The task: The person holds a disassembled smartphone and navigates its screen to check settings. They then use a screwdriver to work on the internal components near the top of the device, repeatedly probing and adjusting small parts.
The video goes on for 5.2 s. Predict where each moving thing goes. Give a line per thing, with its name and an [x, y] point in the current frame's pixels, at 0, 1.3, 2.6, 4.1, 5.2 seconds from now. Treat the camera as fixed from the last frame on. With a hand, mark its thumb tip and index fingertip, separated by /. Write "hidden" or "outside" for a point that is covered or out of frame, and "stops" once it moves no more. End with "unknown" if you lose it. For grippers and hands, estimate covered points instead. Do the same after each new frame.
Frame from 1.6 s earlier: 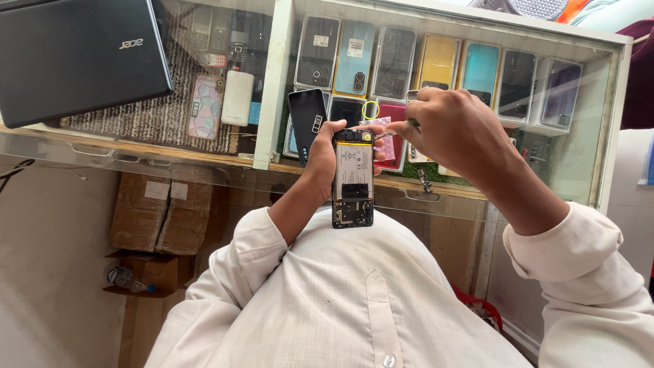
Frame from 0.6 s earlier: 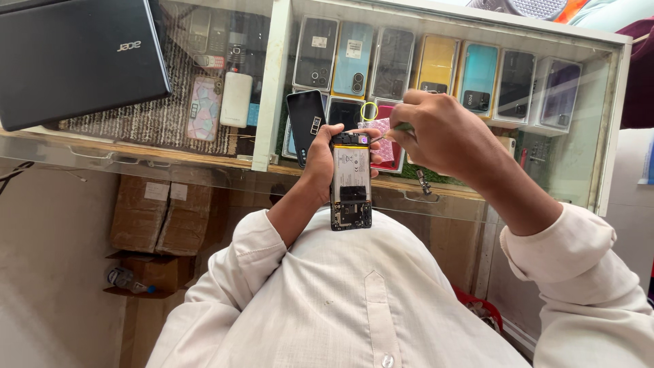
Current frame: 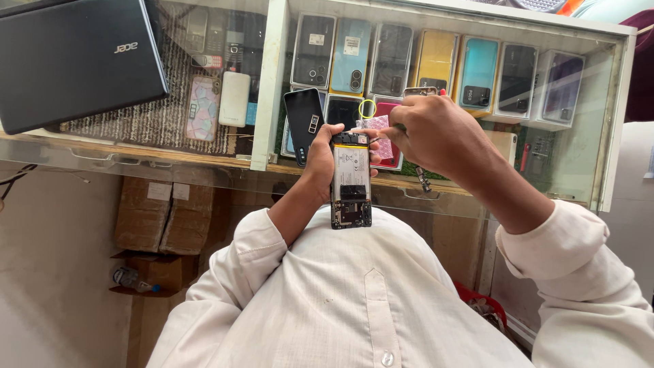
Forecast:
disassembled smartphone with exposed battery: [352, 180] [348, 183] [352, 177] [341, 166] [357, 179]
green-handled screwdriver: [399, 127] [395, 128] hidden [445, 153] [429, 131]
left hand: [337, 125]/[375, 132] [336, 129]/[374, 136] [337, 115]/[381, 132] [316, 105]/[346, 120] [332, 104]/[389, 119]

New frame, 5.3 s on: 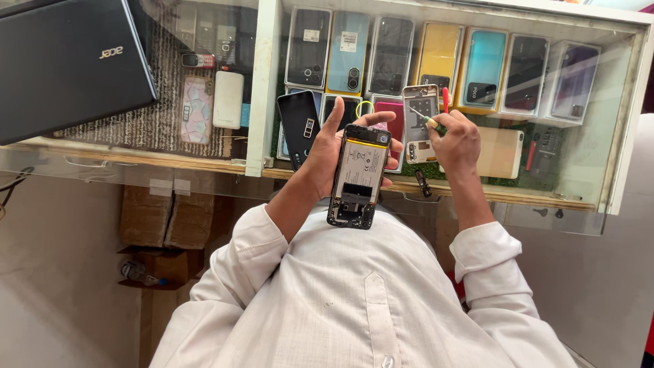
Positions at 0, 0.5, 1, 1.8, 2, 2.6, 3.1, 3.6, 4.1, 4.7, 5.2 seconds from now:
disassembled smartphone with exposed battery: [359, 177] [363, 178] [370, 183] [371, 183] [372, 184] [375, 181] [376, 182] [377, 180] [378, 181] [372, 171] [373, 171]
green-handled screwdriver: [434, 125] [451, 111] [397, 147] [395, 140] [405, 129] [407, 112] [406, 123] [407, 119] [408, 118] [404, 155] [406, 152]
left hand: [332, 98]/[393, 114] [338, 99]/[397, 114] [353, 105]/[407, 120] [355, 106]/[408, 122] [354, 106]/[411, 129] [368, 116]/[413, 130] [374, 144]/[410, 149] [375, 144]/[413, 146] [375, 143]/[414, 144] [374, 153]/[400, 116] [371, 156]/[403, 116]
right hand: [423, 116]/[428, 112] [437, 103]/[439, 106] [392, 147]/[393, 137] [386, 141]/[385, 131] [388, 138]/[387, 128] [399, 122]/[395, 127] [384, 138]/[390, 130] [390, 131]/[392, 131] [393, 128]/[394, 131] [405, 163]/[414, 151] [407, 158]/[414, 147]

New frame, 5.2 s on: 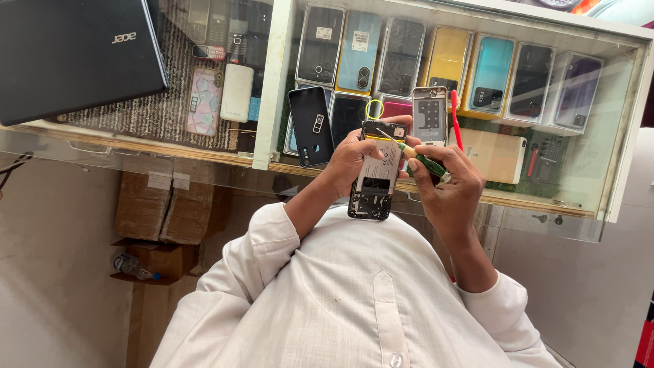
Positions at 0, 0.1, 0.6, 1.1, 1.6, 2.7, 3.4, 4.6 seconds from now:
left hand: [376, 156]/[410, 118] [376, 157]/[409, 119] [373, 143]/[403, 119] [371, 137]/[409, 117] [383, 133]/[410, 117] [389, 137]/[407, 112] [389, 136]/[404, 106] [387, 146]/[393, 110]
right hand: [412, 159]/[420, 148] [413, 159]/[421, 148] [424, 154]/[429, 146] [424, 153]/[426, 145] [420, 155]/[426, 145] [426, 164]/[432, 154] [423, 162]/[432, 152] [416, 152]/[425, 147]

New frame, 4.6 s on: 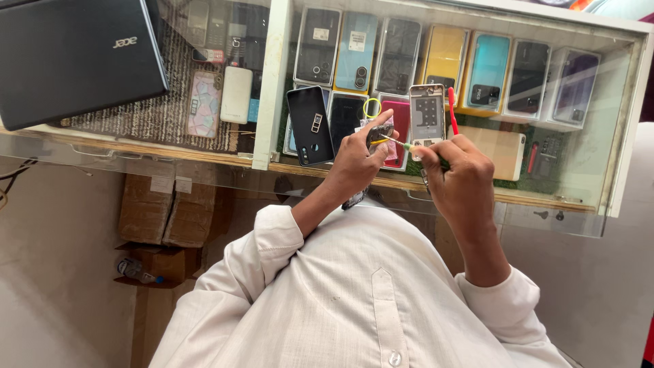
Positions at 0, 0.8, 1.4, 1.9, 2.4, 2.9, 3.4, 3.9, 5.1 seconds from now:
disassembled smartphone with exposed battery: [369, 164] [365, 163] [359, 161] [358, 159] [353, 155] [352, 154] [352, 151] [355, 150] [361, 149]
green-handled screwdriver: [417, 150] [415, 147] [409, 145] [404, 143] [402, 139] [400, 138] [404, 132] [403, 132] [428, 127]
left hand: [386, 145]/[392, 109] [382, 148]/[384, 115] [376, 145]/[377, 115] [373, 141]/[378, 116] [371, 138]/[376, 114] [367, 134]/[373, 111] [371, 135]/[377, 111] [373, 134]/[378, 110] [375, 123]/[385, 99]
right hand: [414, 150]/[423, 146] [410, 144]/[423, 147] [404, 146]/[412, 142] [400, 141]/[407, 137] [395, 137]/[403, 134] [391, 139]/[397, 130] [394, 135]/[400, 125] [396, 134]/[403, 125] [422, 138]/[420, 119]

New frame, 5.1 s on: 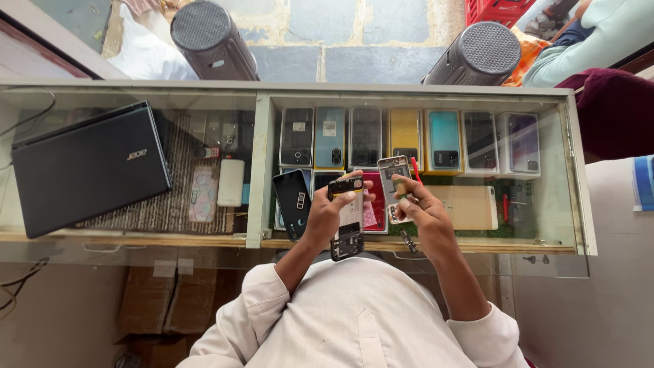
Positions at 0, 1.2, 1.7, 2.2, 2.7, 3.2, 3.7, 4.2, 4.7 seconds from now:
disassembled smartphone with exposed battery: [346, 218] [377, 228] [377, 225] [372, 227] [362, 231] [346, 231] [351, 236] [364, 242] [369, 245]
green-handled screwdriver: [403, 191] [409, 223] [409, 224] [405, 225] [395, 228] [418, 197] [404, 197] [392, 208] [390, 211]
left hand: [355, 194]/[361, 172] outside unknown
right hand: [399, 201]/[395, 185] [388, 219]/[387, 220] [388, 219]/[387, 221] [383, 221]/[387, 228] [371, 228]/[373, 230] [403, 190]/[409, 187] [398, 190]/[403, 188] [381, 201]/[384, 198] [386, 209]/[378, 200]

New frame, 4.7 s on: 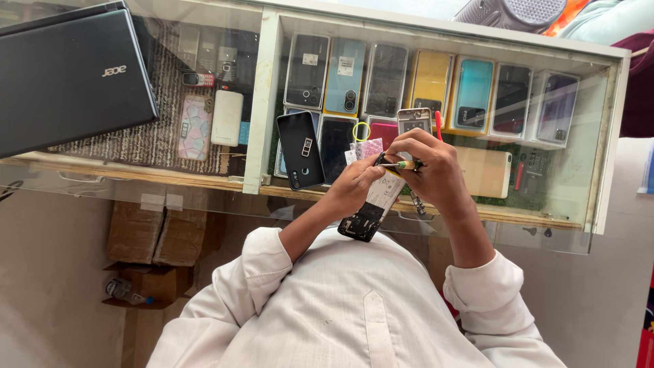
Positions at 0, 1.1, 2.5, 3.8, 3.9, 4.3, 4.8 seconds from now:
disassembled smartphone with exposed battery: [373, 198] [381, 201] [363, 169] [361, 165] stops
green-handled screwdriver: [403, 165] [420, 136] [416, 178] [404, 168] stops
left hand: [383, 168]/[398, 164] [389, 171]/[398, 174] [382, 150]/[391, 143] [378, 150]/[382, 138] stops
right hand: [397, 162]/[391, 150] [395, 160]/[398, 157] [416, 184]/[424, 174] [405, 168]/[411, 168] stops

